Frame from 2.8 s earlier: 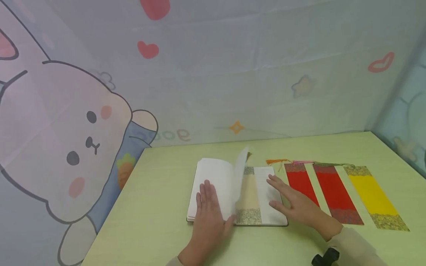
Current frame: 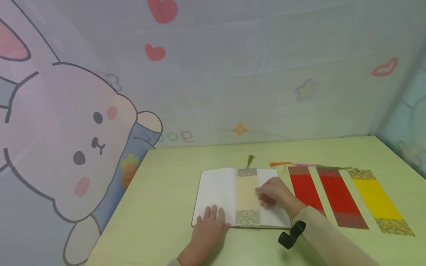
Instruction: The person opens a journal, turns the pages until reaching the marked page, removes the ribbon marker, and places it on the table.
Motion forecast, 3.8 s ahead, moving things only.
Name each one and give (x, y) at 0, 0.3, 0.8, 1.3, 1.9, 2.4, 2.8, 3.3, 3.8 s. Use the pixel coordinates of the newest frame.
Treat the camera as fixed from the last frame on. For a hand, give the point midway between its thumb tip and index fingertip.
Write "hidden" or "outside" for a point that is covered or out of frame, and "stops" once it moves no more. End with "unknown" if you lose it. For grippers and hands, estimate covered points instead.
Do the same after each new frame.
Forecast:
cream bookmark with tassel: (248, 197) (247, 196) (250, 195) (254, 195) (262, 194) (277, 189) (289, 186) (305, 184) (322, 184)
right hand: (253, 188) (253, 191) (255, 188) (257, 187) (265, 184) (280, 179) (291, 177) (305, 175) (322, 175)

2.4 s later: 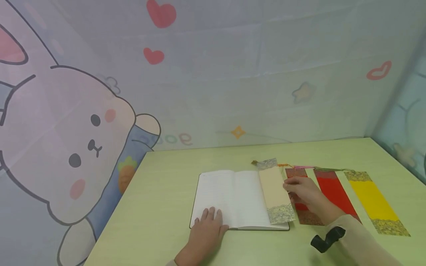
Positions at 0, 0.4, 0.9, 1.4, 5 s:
cream bookmark with tassel: (275, 191) (287, 188) (303, 185) (319, 185) (399, 202)
right hand: (277, 181) (288, 179) (303, 177) (319, 176) (375, 188)

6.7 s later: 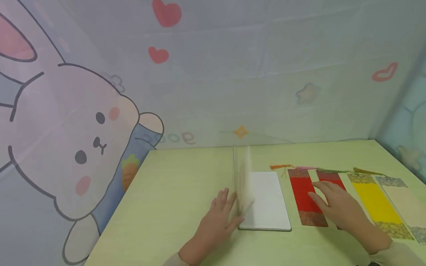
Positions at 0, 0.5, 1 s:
left hand: (236, 200) (251, 220) unknown

